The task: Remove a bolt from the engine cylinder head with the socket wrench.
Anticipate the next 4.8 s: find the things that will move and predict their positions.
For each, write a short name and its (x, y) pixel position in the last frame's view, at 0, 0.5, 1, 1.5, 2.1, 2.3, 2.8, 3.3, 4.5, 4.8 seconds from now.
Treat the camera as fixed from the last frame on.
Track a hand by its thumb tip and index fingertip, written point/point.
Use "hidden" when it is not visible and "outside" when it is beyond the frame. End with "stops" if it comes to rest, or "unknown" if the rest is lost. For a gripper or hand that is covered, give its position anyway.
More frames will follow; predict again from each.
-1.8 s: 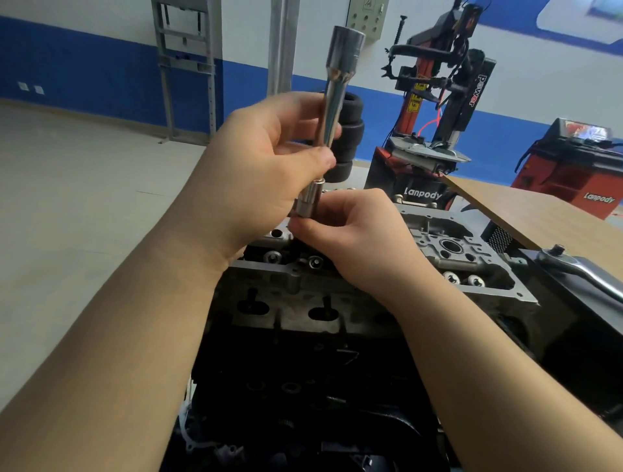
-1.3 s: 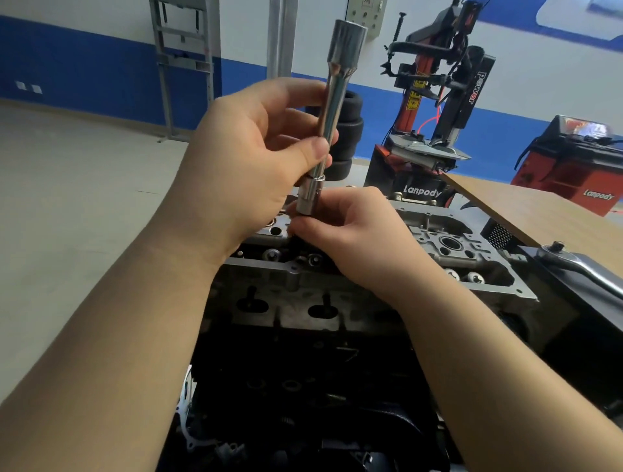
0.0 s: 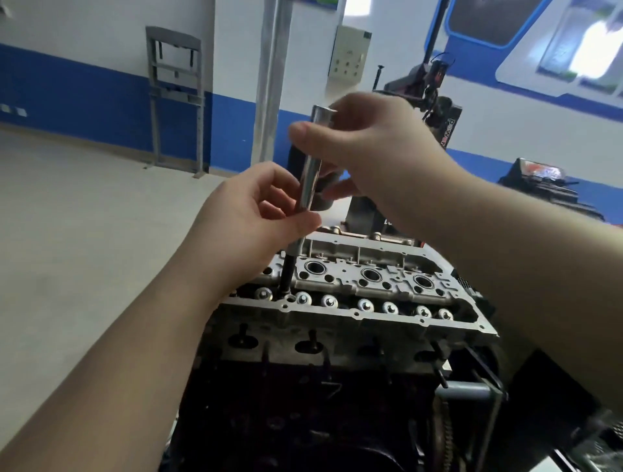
left hand: (319, 215)/(308, 195) (317, 235)/(320, 199) (316, 237)/(303, 211) (316, 237)/(315, 208) (293, 229)/(311, 207) (304, 238)/(303, 204) (311, 237)/(311, 214) (311, 241)/(315, 219) (309, 248)/(306, 219) (309, 251)/(310, 214)
right hand: (295, 137)/(315, 138) (288, 167)/(303, 166) (289, 166)/(323, 188) (289, 179)/(311, 191) (302, 169)/(297, 182) (287, 169)/(309, 183) (295, 168)/(306, 180) (310, 162)/(305, 163) (287, 178)/(299, 176) (292, 174)/(298, 151)

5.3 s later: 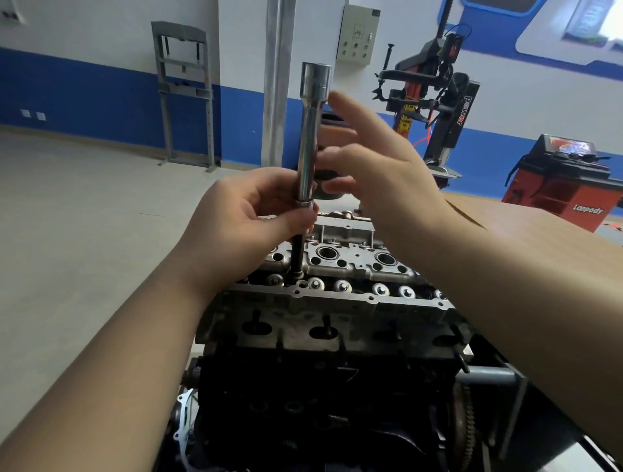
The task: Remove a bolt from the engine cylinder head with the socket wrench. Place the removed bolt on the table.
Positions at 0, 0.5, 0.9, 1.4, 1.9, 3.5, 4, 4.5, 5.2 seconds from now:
chrome socket extension with black bit: (307, 165) (307, 157) (290, 99) (269, 78) (556, 228) outside (448, 223) (338, 326) (329, 350)
ratchet wrench with dark grip: hidden (587, 294) (587, 294) (587, 294) (587, 294) (544, 279) (519, 315) (451, 439) (460, 417)
long dark cylinder head bolt: (296, 275) (297, 259) (297, 247) (398, 169) outside outside outside hidden hidden
left hand: (310, 215)/(315, 187) (322, 202)/(310, 172) (307, 128)/(291, 110) (284, 104)/(291, 108) (580, 242)/(540, 219) outside (485, 230)/(443, 201) (378, 341)/(359, 322) (373, 366)/(373, 328)
right hand: (328, 159)/(330, 104) (284, 261)/(297, 259) (284, 258)/(282, 250) (417, 112)/(404, 112) outside (595, 311)/(603, 315) (592, 258)/(565, 228) (476, 350)/(417, 391) (490, 354)/(458, 413)

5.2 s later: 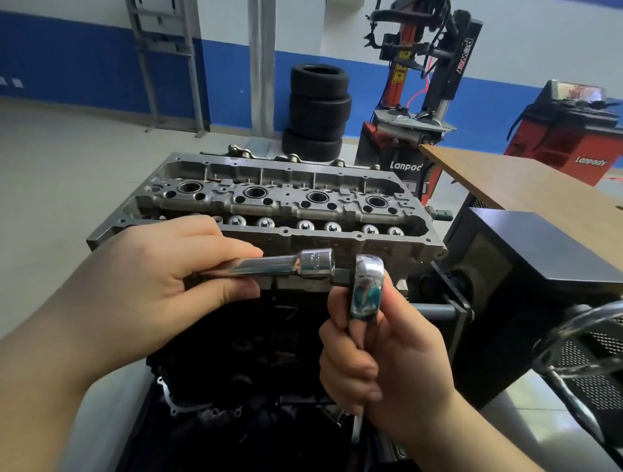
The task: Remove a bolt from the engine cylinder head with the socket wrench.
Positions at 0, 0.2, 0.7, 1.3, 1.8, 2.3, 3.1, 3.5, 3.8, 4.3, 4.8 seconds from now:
chrome socket extension with black bit: (209, 271) (202, 278) (213, 292) (194, 223) (179, 28) (134, 97) (89, 100) (75, 104) (98, 106) (107, 95) (111, 94)
ratchet wrench with dark grip: (358, 336) (356, 334) (348, 347) (364, 224) (387, 53) outside outside outside outside (308, 14) (373, 14)
left hand: (254, 285)/(266, 253) (249, 297)/(261, 255) (254, 303)/(264, 292) (237, 231)/(244, 201) (33, 179)/(53, 184) (120, 200)/(150, 220) (119, 193)/(136, 200) (118, 194)/(131, 191) outside/(96, 73) (72, 47)/(136, 137) (114, 96)/(141, 120)
right hand: (369, 269)/(333, 324) (367, 270)/(335, 321) (355, 281)/(332, 341) (295, 180)/(294, 209) outside outside outside outside outside outside outside

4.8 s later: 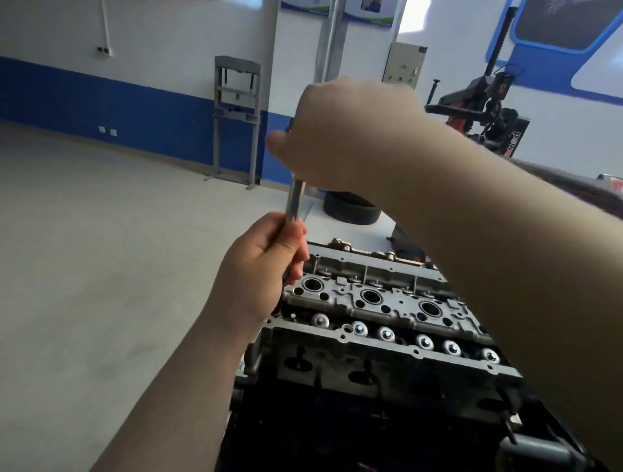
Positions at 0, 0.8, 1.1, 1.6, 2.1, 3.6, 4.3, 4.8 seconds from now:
chrome socket extension with black bit: (292, 219) (287, 227) (292, 228) (287, 225) stops
ratchet wrench with dark grip: (516, 170) (386, 137) (442, 160) (411, 148) (412, 148) (430, 155) (396, 133) (411, 143)
left hand: (296, 222)/(309, 240) (290, 224)/(313, 228) (286, 227)/(310, 244) (288, 231)/(306, 235) (293, 223)/(306, 245) (288, 233)/(307, 248) (282, 230)/(310, 228) (287, 232)/(305, 238)
right hand: (279, 119)/(321, 141) (251, 110)/(282, 150) (287, 124)/(322, 143) (282, 120)/(308, 144) (282, 120)/(305, 141) (293, 119)/(315, 138) (261, 121)/(293, 145) (266, 124)/(300, 149)

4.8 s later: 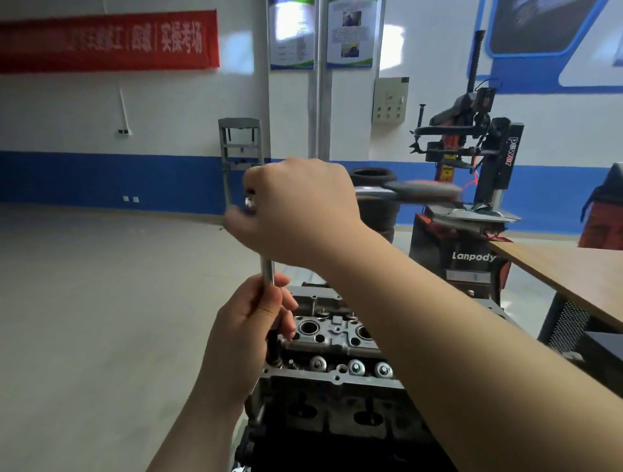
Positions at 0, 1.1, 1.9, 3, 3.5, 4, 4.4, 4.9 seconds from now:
ratchet wrench with dark grip: (365, 193) (340, 211) (386, 236) (373, 230) (569, 288) outside outside outside
left hand: (273, 284)/(291, 287) (264, 277)/(291, 282) (267, 283)/(291, 288) (275, 288)/(295, 299) (277, 285)/(295, 295) (271, 280)/(283, 291) (270, 281)/(285, 292) (264, 284)/(284, 296)
right hand: (238, 199)/(270, 213) (221, 202)/(256, 209) (265, 200)/(277, 204) (267, 174)/(297, 212) unknown

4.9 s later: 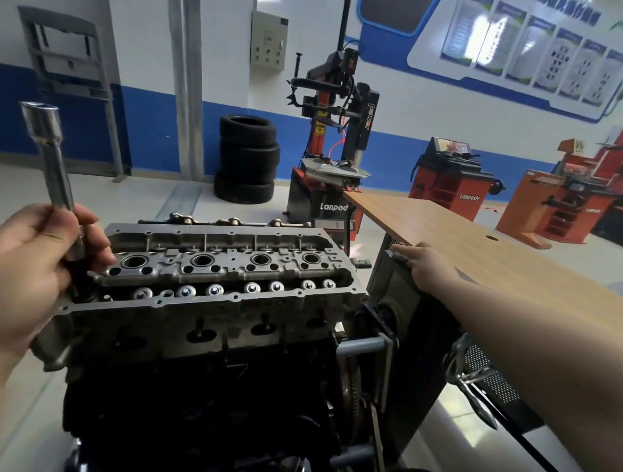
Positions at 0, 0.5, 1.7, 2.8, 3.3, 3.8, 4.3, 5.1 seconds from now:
left hand: (67, 215)/(97, 228) (65, 203)/(98, 220) (44, 150)/(70, 134) (73, 177)/(53, 142) (56, 179)/(70, 153) (47, 168)/(56, 147) (65, 172)/(58, 145) (79, 177)/(42, 146)
right hand: (415, 260)/(393, 247) (374, 218)/(372, 192) (72, 242)/(86, 226) (62, 267)/(67, 255) (63, 254)/(63, 246) (72, 252)/(79, 241) (68, 252)/(71, 240) (57, 251)/(76, 237)

